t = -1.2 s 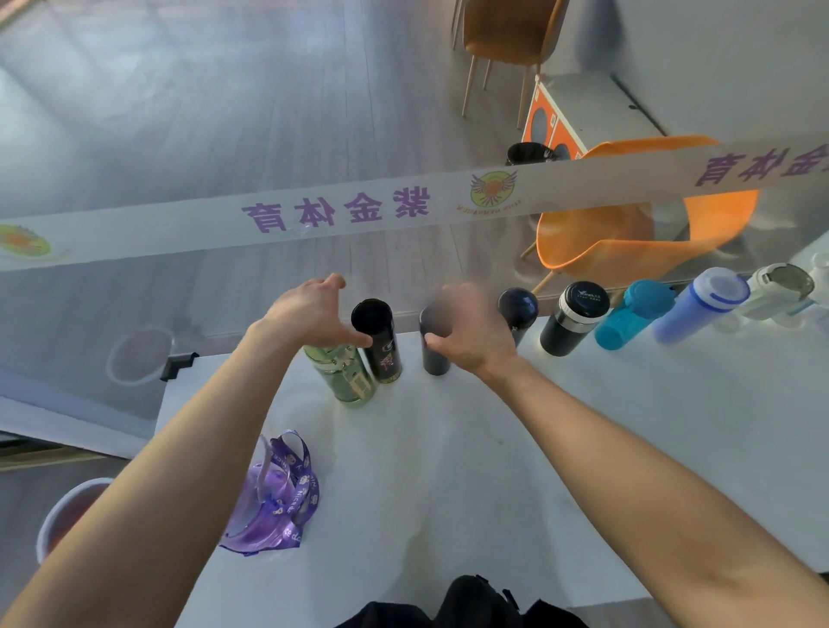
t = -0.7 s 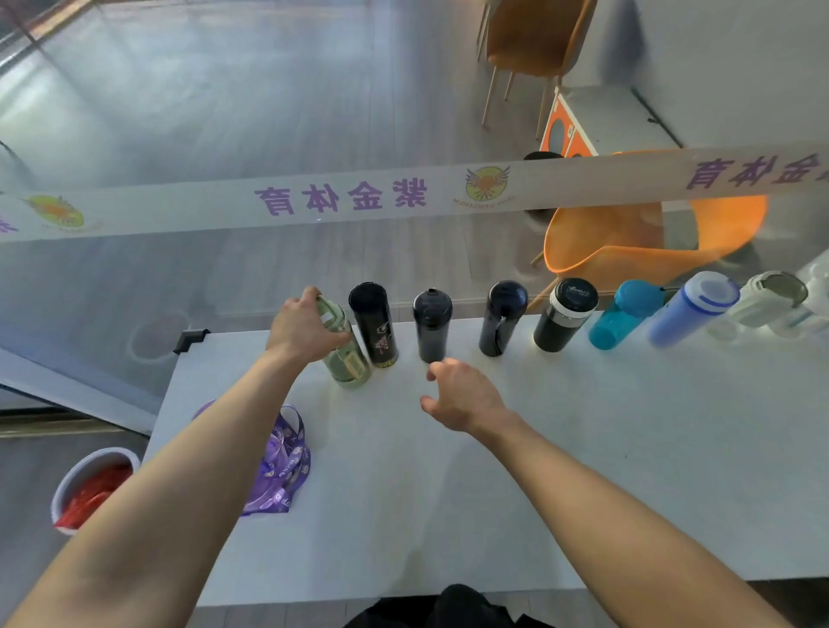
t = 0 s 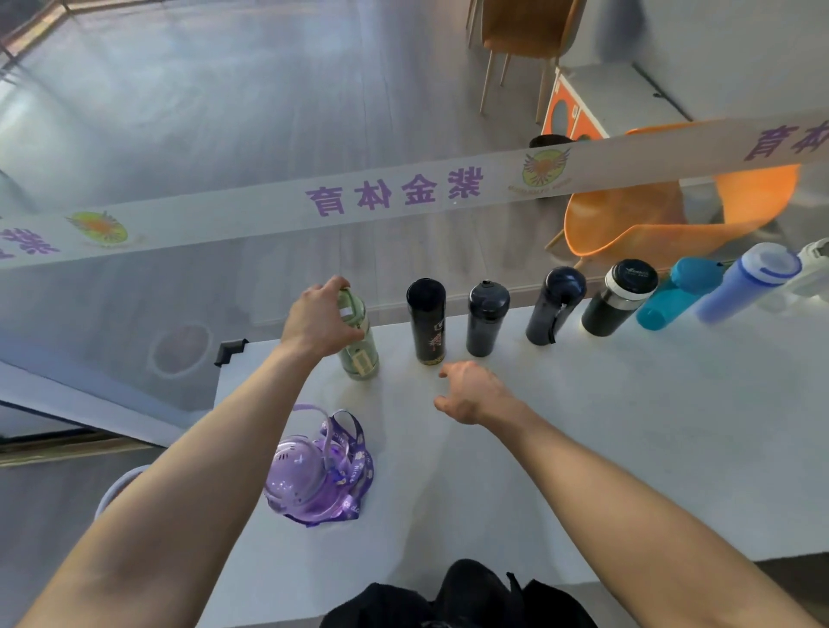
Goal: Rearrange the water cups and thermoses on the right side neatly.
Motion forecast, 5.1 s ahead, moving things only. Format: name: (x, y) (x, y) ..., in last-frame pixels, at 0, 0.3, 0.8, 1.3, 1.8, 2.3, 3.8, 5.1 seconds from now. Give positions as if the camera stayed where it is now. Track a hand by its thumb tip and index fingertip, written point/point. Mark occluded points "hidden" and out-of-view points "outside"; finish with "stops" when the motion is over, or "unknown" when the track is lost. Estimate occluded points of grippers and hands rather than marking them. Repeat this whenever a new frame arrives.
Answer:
purple bottle with handle and strap: (315, 475) (315, 475) (315, 475) (315, 475) (330, 458) (318, 448) (294, 396) (297, 380)
left hand: (363, 334)/(348, 289) (357, 329)/(352, 285) (346, 333)/(355, 282) (346, 334)/(327, 266) (328, 500)/(301, 429) (271, 480)/(289, 421) (260, 414)/(271, 353) (257, 345)/(246, 321)
right hand: (439, 395)/(444, 371) (431, 394)/(438, 375) (426, 393)/(434, 376) (427, 400)/(436, 383) (410, 456)/(416, 430) (376, 459)/(385, 432) (334, 433)/(345, 412) (327, 423)/(341, 407)

